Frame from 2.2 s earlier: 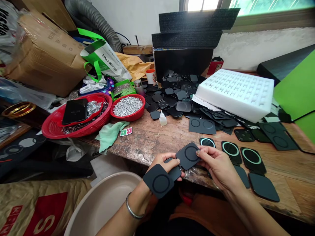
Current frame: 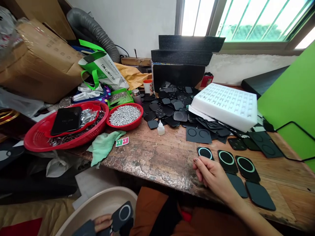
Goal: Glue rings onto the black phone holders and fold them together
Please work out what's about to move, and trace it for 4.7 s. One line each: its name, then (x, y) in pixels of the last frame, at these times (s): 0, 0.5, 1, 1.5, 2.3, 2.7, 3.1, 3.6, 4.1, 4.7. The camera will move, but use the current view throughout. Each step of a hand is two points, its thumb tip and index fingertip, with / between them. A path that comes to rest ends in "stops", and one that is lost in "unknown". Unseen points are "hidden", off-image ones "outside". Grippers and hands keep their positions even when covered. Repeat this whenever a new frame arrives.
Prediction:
black folding phone holder: (205, 155) (205, 155) (205, 155) (205, 155) (215, 174) (184, 166) (177, 185) (178, 187) stops
black cover pad with embossed ring: hidden hidden (92, 226) (176, 173) (231, 161) (214, 159) (192, 174) (190, 178) stops
right hand: (195, 160)/(195, 172) (196, 168)/(197, 174) (209, 171)/(208, 171) (200, 172)/(196, 173) (245, 169)/(248, 172) (224, 160)/(226, 166) (199, 170)/(203, 174) (196, 174)/(200, 177) stops

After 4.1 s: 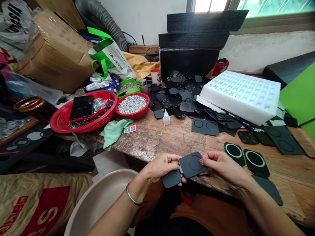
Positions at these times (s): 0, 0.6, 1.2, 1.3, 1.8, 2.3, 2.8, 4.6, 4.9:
black cover pad with embossed ring: (212, 128) (212, 128) (212, 128) (212, 128) (212, 128) (212, 128) (212, 128) (209, 125) (198, 146)
black cover pad with embossed ring: (198, 125) (198, 125) (198, 125) (198, 125) (198, 125) (198, 125) (198, 125) (197, 121) (187, 134)
left hand: (183, 169)/(192, 163) (185, 166)/(192, 163) (185, 166)/(192, 162) (186, 166)/(192, 161) (185, 164)/(191, 159) (185, 167)/(191, 160) (187, 168)/(190, 161) (138, 167)/(135, 180) (196, 142)/(196, 141)
right hand: (199, 160)/(203, 164) (199, 160)/(202, 164) (200, 159)/(203, 163) (199, 159)/(203, 164) (201, 159)/(206, 165) (201, 159)/(206, 165) (199, 161)/(206, 155) (217, 131)/(215, 134) (201, 156)/(197, 153)

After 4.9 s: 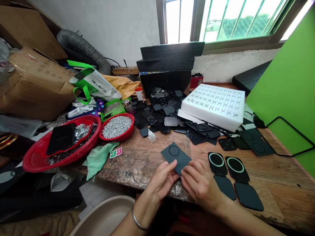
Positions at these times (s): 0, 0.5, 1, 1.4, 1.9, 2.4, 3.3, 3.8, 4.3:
black cover pad with embossed ring: (182, 164) (182, 173) (174, 174) (163, 178) (149, 215) (119, 219) (88, 223) (117, 212) (145, 201)
black cover pad with embossed ring: (171, 153) (173, 158) (168, 156) (163, 153) (159, 149) (171, 158) (194, 151) (173, 163) (169, 172)
white backing sheet: hidden hidden hidden (171, 164) (171, 159) (176, 176) (138, 221) hidden hidden
left hand: (178, 162)/(179, 160) (184, 172)/(184, 162) (176, 159)/(178, 157) (167, 153)/(173, 156) (165, 150)/(165, 149) unknown
right hand: (184, 175)/(181, 172) (187, 167)/(185, 162) (184, 165)/(181, 160) (183, 185)/(172, 183) (179, 204)/(176, 212) (177, 168)/(173, 157) (205, 148)/(204, 150) (189, 168)/(187, 162) (188, 183)/(186, 160)

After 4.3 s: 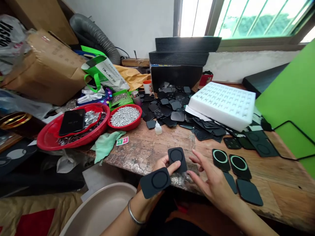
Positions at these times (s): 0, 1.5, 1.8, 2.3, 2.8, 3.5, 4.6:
black folding phone holder: (224, 170) (178, 170) (177, 170) (178, 169) stops
black cover pad with embossed ring: (156, 182) hidden (152, 171) (154, 171) (155, 171) (155, 171) (157, 178)
black cover pad with embossed ring: (177, 159) (188, 163) stops
right hand: (194, 172)/(195, 151) (196, 157)/(198, 162) stops

